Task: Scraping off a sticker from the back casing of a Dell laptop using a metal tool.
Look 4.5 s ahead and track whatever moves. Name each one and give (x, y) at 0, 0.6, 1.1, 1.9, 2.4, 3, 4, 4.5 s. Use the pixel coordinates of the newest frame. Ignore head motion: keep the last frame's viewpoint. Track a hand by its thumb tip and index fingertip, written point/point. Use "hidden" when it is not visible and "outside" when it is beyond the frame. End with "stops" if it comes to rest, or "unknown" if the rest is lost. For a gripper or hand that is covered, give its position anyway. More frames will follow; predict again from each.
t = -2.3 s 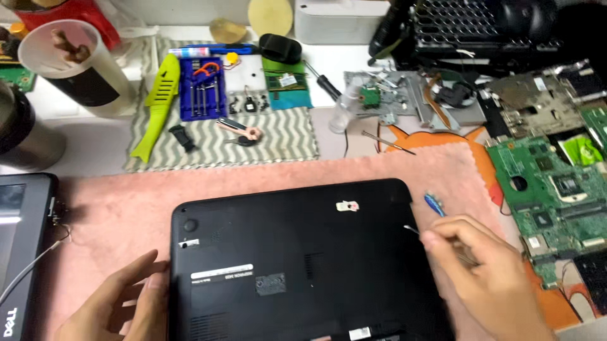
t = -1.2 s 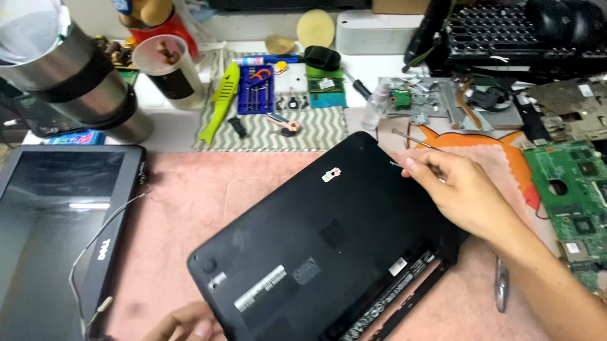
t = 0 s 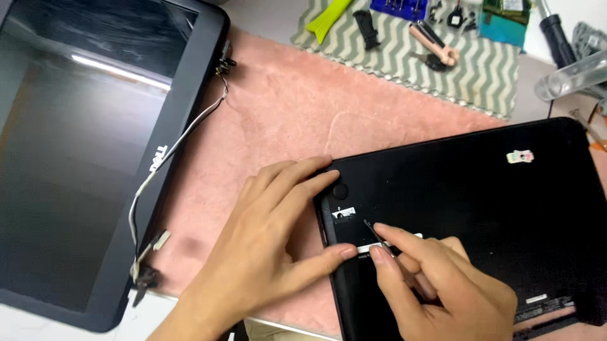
black laptop bottom casing: (474, 244) (458, 234) stops
thin metal scraping tool: (391, 250) (382, 256) (375, 260) (369, 254) (377, 261) (378, 260) stops
left hand: (354, 249)/(339, 175) (353, 242)/(334, 168) (347, 231)/(333, 172) stops
right hand: (381, 243)/(377, 224) (367, 234)/(357, 228) (362, 230)/(351, 223) (355, 230)/(348, 217) (361, 232)/(352, 225) (364, 230)/(354, 220) (362, 227)/(355, 216) (367, 230)/(359, 215)

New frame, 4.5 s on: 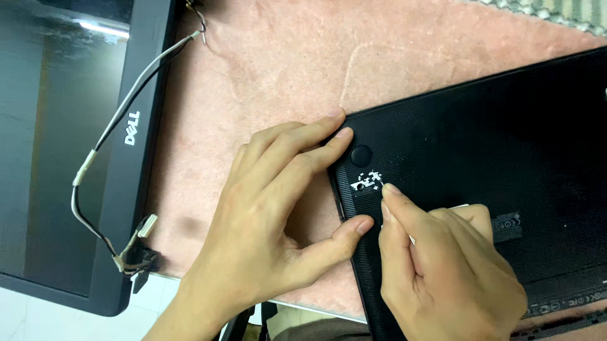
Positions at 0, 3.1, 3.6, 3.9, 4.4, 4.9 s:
thin metal scraping tool: (410, 237) hidden hidden outside (524, 263) (445, 181)
left hand: (368, 218)/(351, 136) outside outside unknown

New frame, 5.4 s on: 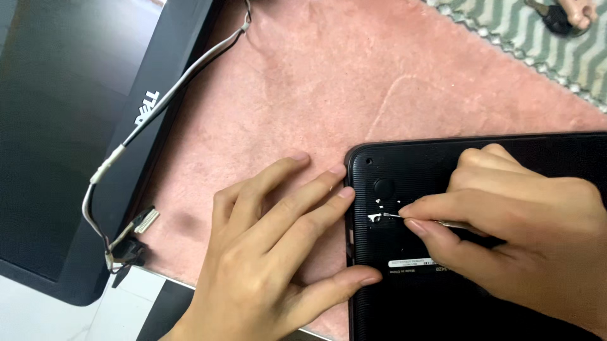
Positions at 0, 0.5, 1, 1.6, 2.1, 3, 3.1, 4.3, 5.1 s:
thin metal scraping tool: (442, 223) (433, 221) (437, 219) (423, 218) (418, 218) (421, 221) (424, 222) (459, 217) (507, 257)
left hand: (378, 272)/(348, 192) (376, 272)/(346, 198) (375, 275)/(348, 200) (372, 272)/(343, 198) (371, 271)/(343, 200) (371, 274)/(343, 197) (369, 273)/(344, 199) (366, 234)/(366, 202) (439, 92)/(439, 76)
right hand: (406, 224)/(396, 216) (395, 217)/(395, 219) (394, 211)/(398, 216) (386, 218)/(386, 215) (380, 218)/(381, 215) (389, 229)/(378, 211) (392, 224)/(382, 213) (405, 204)/(401, 190) (512, 255)/(547, 254)

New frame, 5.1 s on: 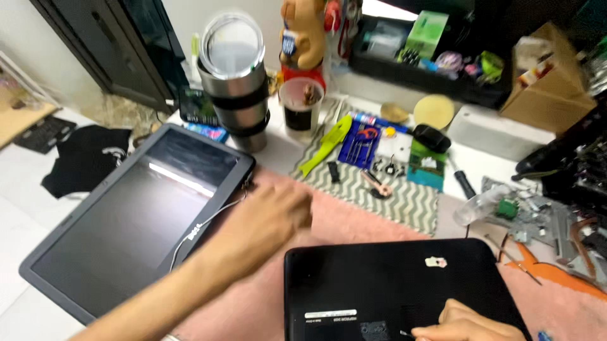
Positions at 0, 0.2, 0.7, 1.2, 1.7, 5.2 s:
black laptop bottom casing: (403, 308) (403, 308) (403, 308) (403, 308) (400, 329) (340, 332)
thin metal scraping tool: (412, 334) (419, 332) outside outside (551, 328) (468, 310)
left hand: (301, 216)/(304, 212) (300, 89)/(303, 106) (296, 75)/(302, 58) (284, 177)/(297, 173) (275, 340)/(281, 297) unknown
right hand: (413, 332)/(434, 329) (435, 332)/(450, 340) outside (492, 337)/(484, 319) (527, 309)/(514, 319) (451, 300)/(445, 298)

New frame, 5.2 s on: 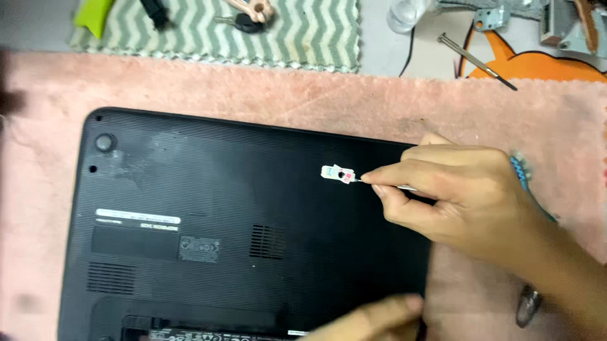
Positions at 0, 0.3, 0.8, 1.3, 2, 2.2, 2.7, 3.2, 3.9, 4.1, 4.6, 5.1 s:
thin metal scraping tool: (404, 188) (401, 192) (398, 196) (397, 192) (398, 195) (391, 194) (391, 195) (383, 196) (374, 195) (366, 196) (382, 196) (378, 199)
right hand: (379, 177)/(369, 181) (381, 180)/(369, 184) (377, 184)/(368, 188) (383, 179)/(370, 183) (392, 176)/(369, 185) (386, 177)/(362, 186) (383, 178)/(362, 184) (377, 181)/(353, 182) (364, 184)/(346, 183) (355, 185)/(341, 183) (370, 192)/(351, 183) (365, 191)/(343, 183)

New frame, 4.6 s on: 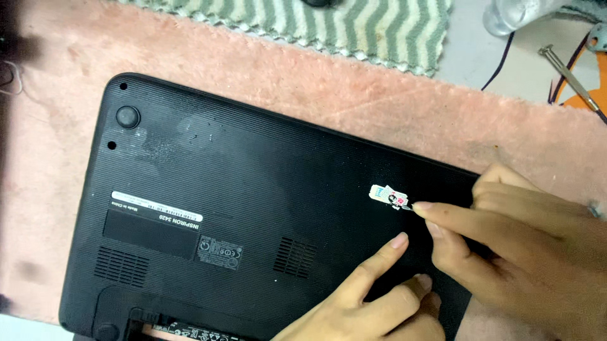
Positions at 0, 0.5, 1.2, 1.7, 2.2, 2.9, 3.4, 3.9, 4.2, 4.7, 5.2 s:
thin metal scraping tool: (446, 227) (443, 231) (445, 236) (436, 230) (441, 232) (472, 224) (454, 226) (457, 225) (452, 228) (446, 231) (445, 228)
left hand: (414, 307)/(432, 309) (413, 300)/(428, 301) (411, 300)/(431, 304) (409, 299)/(426, 305) (411, 302)/(425, 302) (437, 326)/(441, 309) (421, 299)/(433, 298) (415, 301)/(434, 300) (415, 301)/(433, 299) (409, 298)/(421, 307) (417, 299)/(428, 310)
right hand: (430, 218)/(410, 204) (425, 216)/(400, 203) (438, 218)/(404, 208) (422, 230)/(395, 207) (433, 216)/(403, 204) (451, 201)/(436, 206) (436, 212)/(419, 206) (437, 209)/(422, 205) (434, 214)/(416, 210) (432, 212)/(410, 207) (426, 199)/(408, 207)

